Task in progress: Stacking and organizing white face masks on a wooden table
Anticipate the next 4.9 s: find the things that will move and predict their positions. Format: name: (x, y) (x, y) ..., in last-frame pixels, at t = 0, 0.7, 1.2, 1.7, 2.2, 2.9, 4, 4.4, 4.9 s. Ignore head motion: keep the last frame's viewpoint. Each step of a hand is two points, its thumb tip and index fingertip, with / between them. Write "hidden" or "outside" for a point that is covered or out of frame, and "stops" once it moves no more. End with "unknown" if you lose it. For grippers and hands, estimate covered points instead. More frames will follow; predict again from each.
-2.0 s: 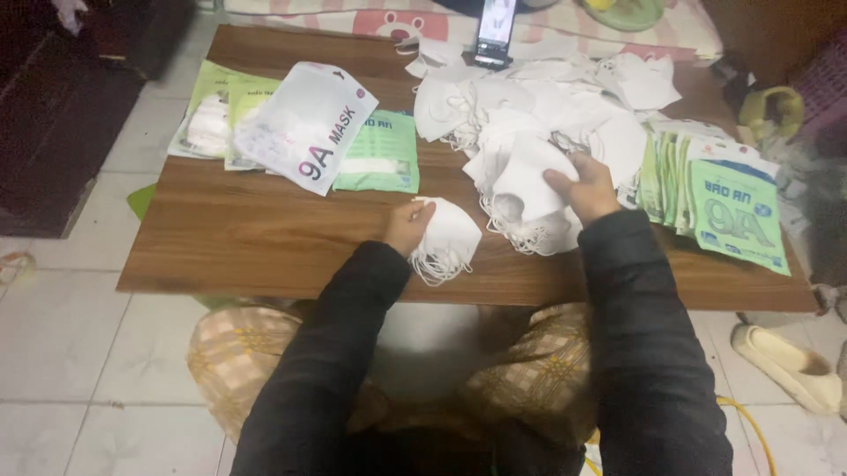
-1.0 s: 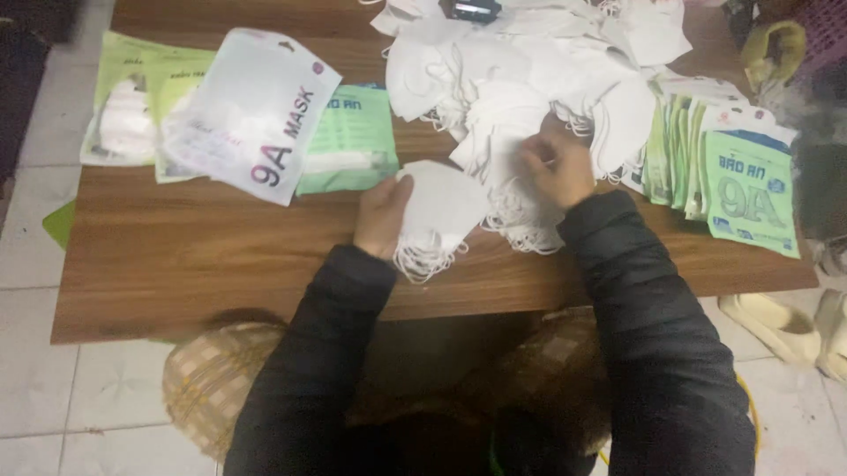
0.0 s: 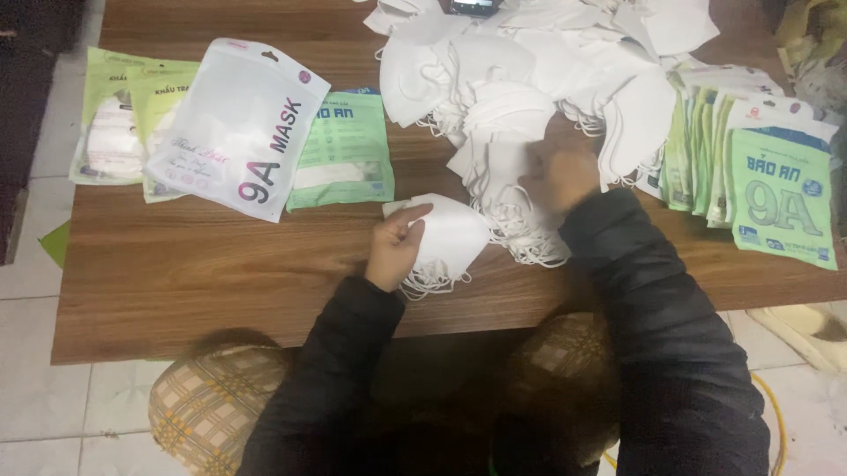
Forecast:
white face mask: hidden (509, 164) (447, 234) (448, 234) (449, 235) hidden hidden hidden hidden
white face mask: hidden hidden hidden hidden (513, 176) (453, 235) (452, 230) (452, 232) hidden
white face mask: hidden hidden hidden hidden hidden hidden (513, 171) (509, 151) (455, 231)
right hand: (519, 178)/(529, 148) (522, 155)/(531, 143) (449, 222)/(453, 215) (518, 178)/(532, 152) (533, 152)/(531, 141) (454, 212)/(461, 211) (525, 168)/(530, 149) (540, 133)/(547, 129) (463, 209)/(467, 207)

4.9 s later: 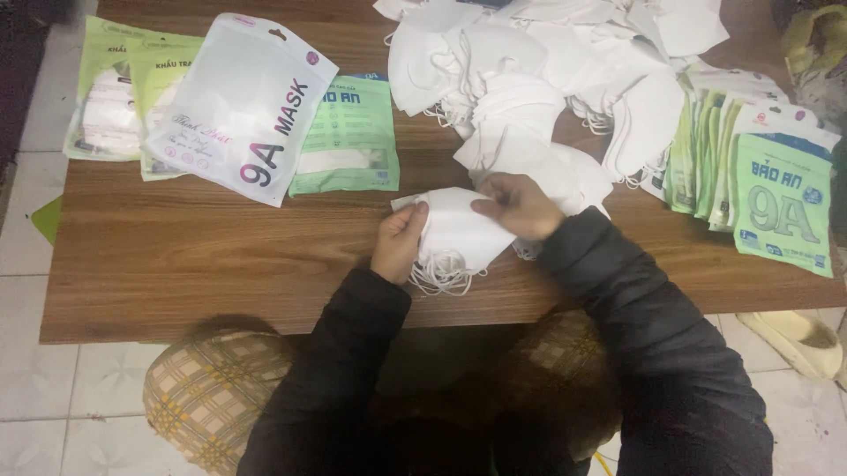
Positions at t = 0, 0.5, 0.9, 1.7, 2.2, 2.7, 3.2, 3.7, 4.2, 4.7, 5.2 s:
white face mask: hidden hidden hidden hidden hidden (519, 168) (534, 148) (465, 221) (464, 229) stops
right hand: (473, 204)/(476, 202) (531, 158)/(535, 144) (530, 175)/(543, 135) (528, 171)/(546, 151) (529, 178)/(537, 165) (532, 175)/(546, 141) (552, 136)/(558, 123) (471, 199)/(470, 193) (518, 161)/(529, 143) (533, 180)/(546, 143) (523, 150)/(535, 137)

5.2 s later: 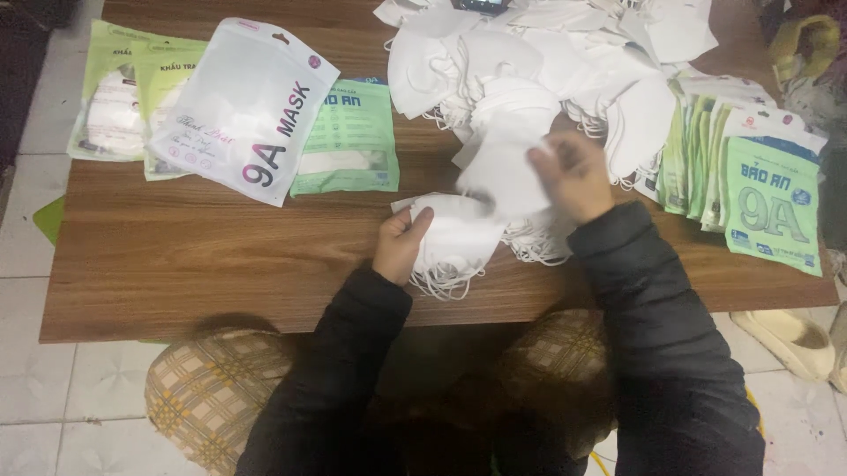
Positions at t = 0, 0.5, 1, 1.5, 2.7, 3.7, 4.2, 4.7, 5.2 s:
white face mask: (507, 175) (460, 230) (461, 230) (459, 232) hidden hidden hidden hidden hidden
white face mask: hidden hidden hidden (516, 178) (465, 230) (463, 230) hidden hidden hidden
white face mask: hidden hidden hidden hidden hidden (514, 180) (506, 187) (462, 230) (467, 230)
right hand: (519, 152)/(530, 140) (463, 212)/(467, 207) (528, 188)/(542, 164) (525, 182)/(537, 156) (466, 207)/(471, 202) (531, 177)/(533, 159) (527, 163)/(535, 152) (470, 203)/(473, 198) (529, 186)/(543, 158)

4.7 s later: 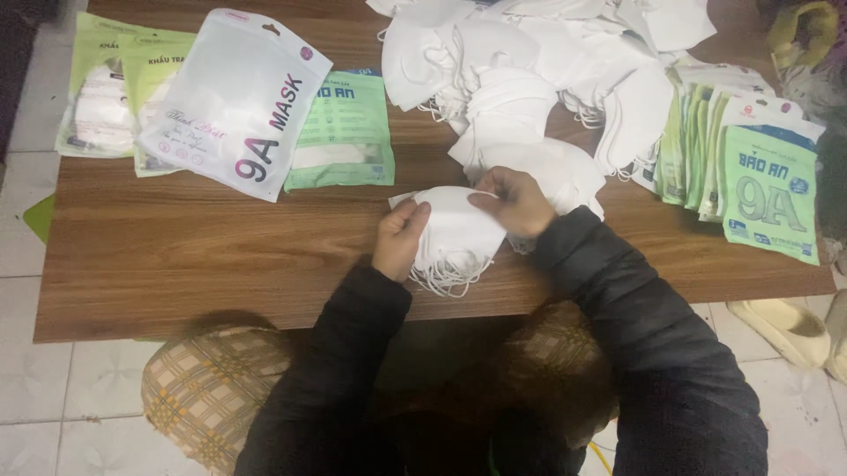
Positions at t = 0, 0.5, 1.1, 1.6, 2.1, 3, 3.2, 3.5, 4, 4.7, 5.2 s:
white face mask: hidden hidden (514, 179) (531, 155) (496, 212) (464, 223) (463, 223) (462, 223) (464, 221) (443, 208) hidden
white face mask: hidden hidden hidden hidden hidden hidden hidden hidden (534, 151) (539, 127) (457, 204)
left hand: (430, 204)/(438, 210) (427, 206)/(435, 211) (426, 204)/(434, 206) (428, 203)/(435, 207) (425, 205)/(433, 209) (432, 206)/(437, 208) (430, 204)/(435, 206) (428, 205)/(433, 207) (433, 205)/(437, 206) (397, 191)/(405, 180) (415, 197)/(426, 185)
right hand: (466, 196)/(470, 192) (527, 178)/(540, 149) (523, 170)/(524, 158) (578, 121)/(577, 122) (495, 185)/(487, 184) (531, 151)/(530, 144) (511, 180)/(536, 159) (506, 188)/(529, 153) (559, 146)/(562, 131) (582, 118)/(588, 117) (481, 187)/(483, 177)

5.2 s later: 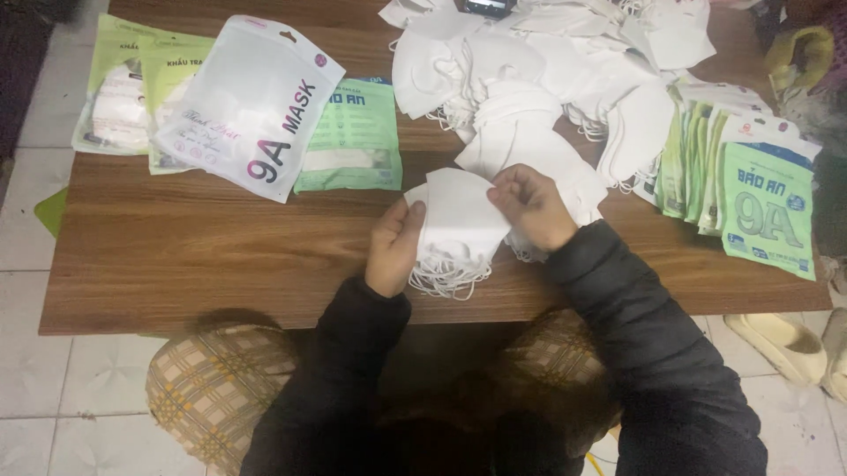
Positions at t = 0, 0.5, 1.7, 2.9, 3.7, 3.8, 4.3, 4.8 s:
stack of white face masks: (451, 239) (450, 235) (452, 239) (439, 228) (450, 234) (453, 235) (434, 226) (427, 224)
bunch of white face masks: (559, 188) (559, 188) (559, 188) (559, 188) (559, 188) (559, 188) (559, 188) (536, 206)
white face mask: hidden hidden (456, 220) (435, 206) hidden hidden hidden hidden
white face mask: hidden hidden hidden (518, 186) (455, 215) (456, 216) (430, 202) (420, 199)
left hand: (423, 202)/(433, 191) (416, 204)/(426, 194) (425, 208)/(435, 200) (400, 195)/(407, 187) (415, 202)/(421, 191) (417, 203)/(423, 192) (397, 195)/(402, 181) (388, 191)/(391, 181)
right hand: (486, 194)/(488, 185) (525, 173)/(526, 157) (469, 206)/(471, 202) (527, 188)/(544, 159) (471, 198)/(475, 190) (466, 199)/(470, 196) (513, 187)/(522, 162) (527, 220)/(556, 166)

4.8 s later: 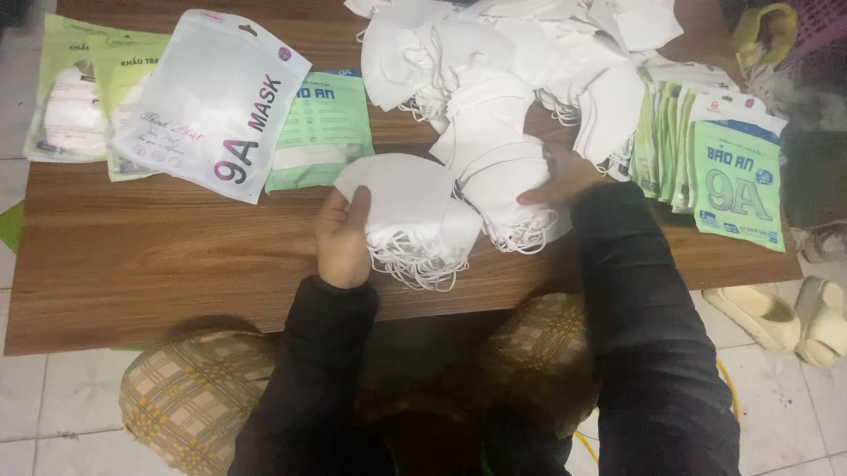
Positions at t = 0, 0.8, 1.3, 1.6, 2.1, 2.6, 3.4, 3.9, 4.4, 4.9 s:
bunch of white face masks: (508, 192) (523, 134) (523, 63) (510, 72) stops
white face mask: (396, 190) (397, 190) (399, 189) (399, 189) (399, 192) (397, 193) (409, 196) stops
white face mask: hidden hidden (526, 175) (526, 175) (526, 175) (521, 182) (522, 193) (524, 156) (540, 207) (526, 209)
left hand: (362, 185)/(365, 173) (359, 184)/(363, 173) (366, 186)/(365, 168) (366, 186)/(367, 169) (363, 185)/(367, 174) (361, 185)/(365, 175) (372, 190)/(380, 177) (381, 192)/(385, 181) stops
right hand: (506, 207)/(532, 151) (536, 146)/(559, 118) (551, 71)/(603, 46) (531, 92)/(555, 71) (547, 109)/(550, 105) (475, 218)/(502, 186) (518, 200)/(537, 157) (535, 151)/(545, 132) (543, 192)/(546, 186) (523, 212)/(539, 197)

